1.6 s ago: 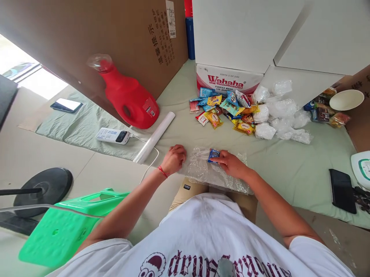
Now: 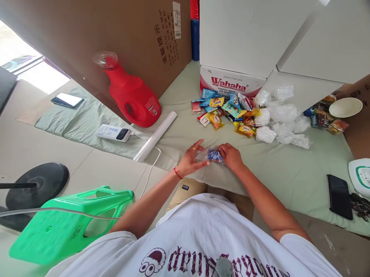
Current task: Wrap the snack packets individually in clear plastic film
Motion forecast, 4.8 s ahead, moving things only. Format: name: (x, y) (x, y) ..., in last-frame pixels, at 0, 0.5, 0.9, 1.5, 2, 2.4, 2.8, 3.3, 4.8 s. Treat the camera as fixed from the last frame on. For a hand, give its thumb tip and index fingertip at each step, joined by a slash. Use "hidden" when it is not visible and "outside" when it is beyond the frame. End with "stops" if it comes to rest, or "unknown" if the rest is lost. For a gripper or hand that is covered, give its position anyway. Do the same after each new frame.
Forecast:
blue snack packet: (216, 155) (215, 155) (216, 155) (213, 154) (220, 160) (221, 158) (223, 172) (233, 159) hidden
clear plastic film sheet: (213, 156) (210, 155) (216, 157) (219, 156) (224, 164) (226, 164) (225, 170) (235, 159) hidden
left hand: (202, 155)/(202, 143) (199, 146)/(195, 145) (200, 151)/(199, 152) (208, 144)/(210, 148) (220, 156)/(212, 145) (222, 161)/(221, 155) (225, 179)/(227, 173) (240, 159)/(235, 155) (204, 160)/(205, 159)
right hand: (220, 149)/(218, 151) (220, 150)/(217, 152) (237, 144)/(235, 142) (213, 157)/(210, 145) (229, 166)/(231, 157) (230, 166)/(230, 166) (228, 166)/(225, 168) (241, 166)/(237, 161) unknown

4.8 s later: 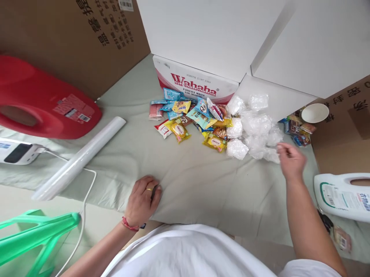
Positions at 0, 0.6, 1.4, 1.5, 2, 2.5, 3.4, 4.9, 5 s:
clear plastic film sheet: (237, 149) (238, 161) (182, 184) (182, 186) (181, 187) (187, 189) (201, 189) (197, 190) (197, 192)
left hand: (158, 187)/(160, 184) (162, 195)/(165, 194) (180, 179)/(179, 182) (181, 182)/(178, 185) (172, 182)/(180, 180) (179, 187)/(181, 184) (195, 194)/(191, 196) (167, 170)/(166, 174) (167, 169)/(167, 174)

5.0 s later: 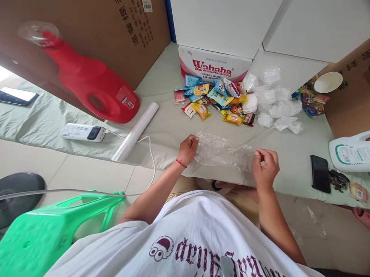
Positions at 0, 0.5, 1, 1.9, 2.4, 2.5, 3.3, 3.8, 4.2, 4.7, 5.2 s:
clear plastic film sheet: (224, 153) (216, 154) (194, 154) (201, 162) (203, 157) (203, 158) (202, 160) (202, 159) (203, 155) (215, 156) (219, 152)
left hand: (197, 139)/(197, 143) (199, 135)/(197, 140) (207, 156)/(203, 154) (208, 152)/(209, 151) (207, 145)/(212, 148) (205, 143)/(210, 147) (211, 150)/(214, 151) (198, 141)/(203, 146) (185, 130)/(189, 134) (208, 146)/(211, 141) (199, 170)/(192, 157)
right hand: (255, 154)/(252, 151) (208, 158)/(205, 158) (208, 149)/(206, 152) (206, 155)/(202, 153) (212, 149)/(212, 149) (213, 148)/(213, 149) (214, 145)/(214, 147) (222, 144)/(224, 148) (237, 140)/(241, 144) (240, 136)/(240, 138) (240, 124)/(239, 125)

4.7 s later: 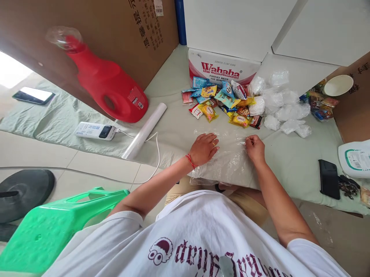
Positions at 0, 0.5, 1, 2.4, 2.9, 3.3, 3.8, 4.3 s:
clear plastic film sheet: (224, 158) (229, 154) (227, 158) (213, 156) stops
dark brown snack packet: (256, 122) (256, 122) (256, 122) (266, 125) (220, 154) stops
pink snack packet: (187, 97) (187, 97) (187, 97) (187, 97) (187, 97) (185, 97) (207, 115) (221, 156)
left hand: (215, 147)/(218, 142) (205, 170)/(199, 158) (223, 144)/(226, 139) (210, 145)/(210, 133) (208, 144)/(209, 134) stops
right hand: (247, 138)/(247, 140) (247, 126)/(246, 127) (233, 165)/(243, 151) (259, 127)/(264, 124) (219, 158)/(216, 146) (181, 102)/(188, 97) (208, 118)/(206, 111) (223, 162)/(219, 149)

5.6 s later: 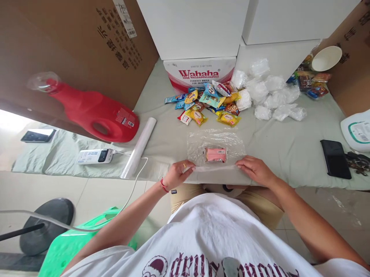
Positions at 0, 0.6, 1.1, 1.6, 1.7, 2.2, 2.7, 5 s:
clear plastic film sheet: (216, 154) (207, 148) (211, 149) (210, 158) (205, 159) (210, 154) (221, 153) hidden
left hand: (193, 167)/(195, 168) (185, 153)/(191, 150) (212, 165)/(220, 156) (198, 164)/(207, 164) (179, 155)/(186, 155) (196, 162)/(194, 163) (209, 151)/(210, 148) (198, 154)/(201, 153)
right hand: (239, 166)/(234, 168) (221, 133)/(217, 130) (214, 133)/(213, 136) (218, 160)/(206, 158) (217, 161)/(206, 161) (214, 164)/(207, 163) (227, 147)/(223, 149) (327, 67)/(321, 65)

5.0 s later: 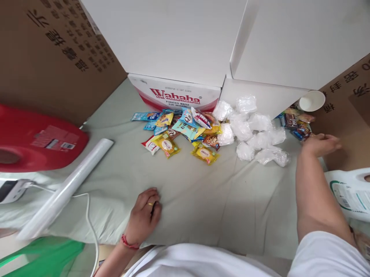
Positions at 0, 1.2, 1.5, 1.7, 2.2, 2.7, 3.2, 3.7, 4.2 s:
clear plastic film sheet: hidden (187, 207) (185, 214) (189, 211) (185, 215) (178, 219) (182, 215) (187, 208) (195, 202)
left hand: (157, 202)/(162, 200) (184, 215)/(184, 209) (179, 223)/(175, 213) (173, 223)/(170, 215) (177, 222)/(170, 208) (175, 210)/(177, 212) (168, 199)/(167, 211) (183, 206)/(176, 213) (163, 192)/(165, 195)
right hand: (318, 122)/(311, 118) (192, 215)/(191, 214) (196, 216)/(198, 214) (201, 215)/(202, 209) (194, 208)/(202, 206) (187, 224)/(193, 211) (184, 227)/(193, 220) (212, 214)/(213, 207) (212, 211)/(216, 206)

